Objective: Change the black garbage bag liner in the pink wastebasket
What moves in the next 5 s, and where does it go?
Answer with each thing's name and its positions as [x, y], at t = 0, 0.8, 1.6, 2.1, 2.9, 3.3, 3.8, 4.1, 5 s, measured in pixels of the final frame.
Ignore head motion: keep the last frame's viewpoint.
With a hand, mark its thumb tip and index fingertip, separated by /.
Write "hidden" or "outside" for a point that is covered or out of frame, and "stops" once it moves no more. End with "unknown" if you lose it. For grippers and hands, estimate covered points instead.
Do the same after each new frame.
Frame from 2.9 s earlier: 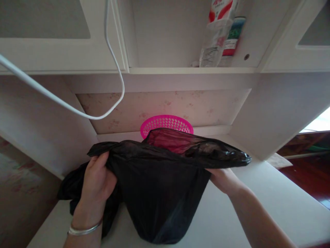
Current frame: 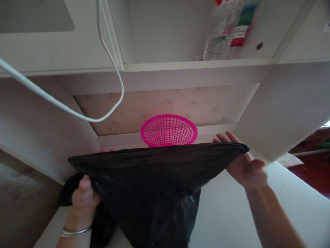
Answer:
filled black garbage bag: [156, 189] [167, 214] [168, 220] [175, 199] [171, 210] [171, 216] [169, 221] [169, 226] [174, 228]
right hand: [254, 155]/[229, 135] [194, 167]/[193, 173] [184, 169]/[189, 163] [182, 171]/[175, 162] [177, 166]/[173, 165] [188, 174]/[181, 171] [172, 188]/[173, 186] [177, 180]/[176, 179] [182, 193]/[169, 174]

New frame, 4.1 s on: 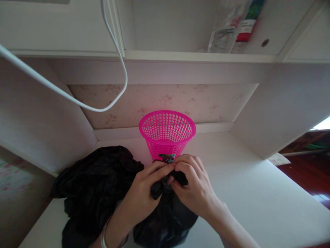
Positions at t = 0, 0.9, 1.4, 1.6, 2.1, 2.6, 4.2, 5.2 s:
filled black garbage bag: [166, 217] [171, 220] [169, 216] [167, 213] [169, 214] [172, 231] [249, 165] hidden
left hand: [169, 179]/[180, 168] [164, 189]/[172, 189] [160, 193]/[166, 191] [146, 195]/[157, 198] [136, 210]/[138, 216] [171, 181]/[168, 189] [160, 196]/[158, 201] [148, 196]/[148, 201]
right hand: [175, 173]/[174, 172] [179, 186]/[167, 167] [184, 167]/[183, 168] [189, 165]/[189, 165] [200, 160]/[201, 159] [175, 171]/[174, 166] [264, 145]/[262, 143] unknown

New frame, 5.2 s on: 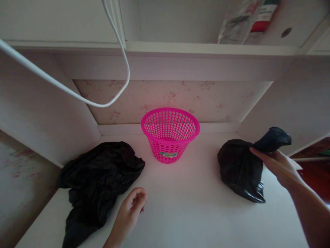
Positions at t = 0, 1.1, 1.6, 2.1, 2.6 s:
empty black garbage bag: [98, 183] [112, 204] [113, 212] [125, 202] [127, 206]
left hand: [147, 194]/[147, 198] [85, 194]/[76, 208] unknown

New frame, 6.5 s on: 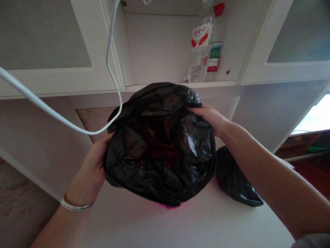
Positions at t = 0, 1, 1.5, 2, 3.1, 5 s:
empty black garbage bag: [161, 145] [179, 165] [175, 166] [172, 167] [173, 168] [177, 173]
left hand: [124, 132]/[135, 130] [146, 145]/[150, 147] unknown
right hand: [185, 111]/[181, 111] [213, 134]/[205, 135] unknown

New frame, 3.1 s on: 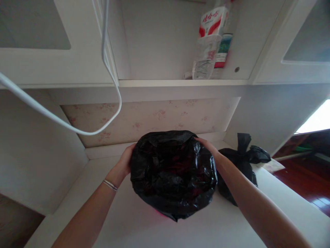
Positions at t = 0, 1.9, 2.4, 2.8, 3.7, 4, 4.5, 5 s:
empty black garbage bag: [173, 174] [176, 179] [179, 181] [162, 171] [162, 177] [162, 173] [163, 183] [152, 185]
right hand: [192, 139]/[189, 142] [194, 137]/[191, 139] [193, 155]/[185, 141] [187, 162]/[180, 161] [191, 196]/[185, 186] [179, 201]/[187, 196] [180, 223]/[187, 202] [181, 210]/[176, 190]

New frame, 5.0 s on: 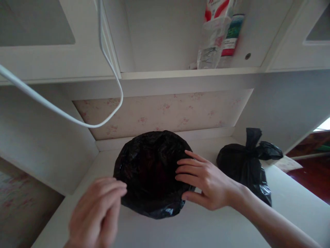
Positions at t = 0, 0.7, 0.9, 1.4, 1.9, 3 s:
empty black garbage bag: [154, 174] [163, 174] [165, 173] [165, 167] [163, 176] [157, 174]
left hand: [119, 192]/[129, 189] [140, 186]/[146, 188] [135, 178]/[141, 180] [170, 203]/[170, 189] [143, 194]/[142, 196] [127, 182]/[132, 186]

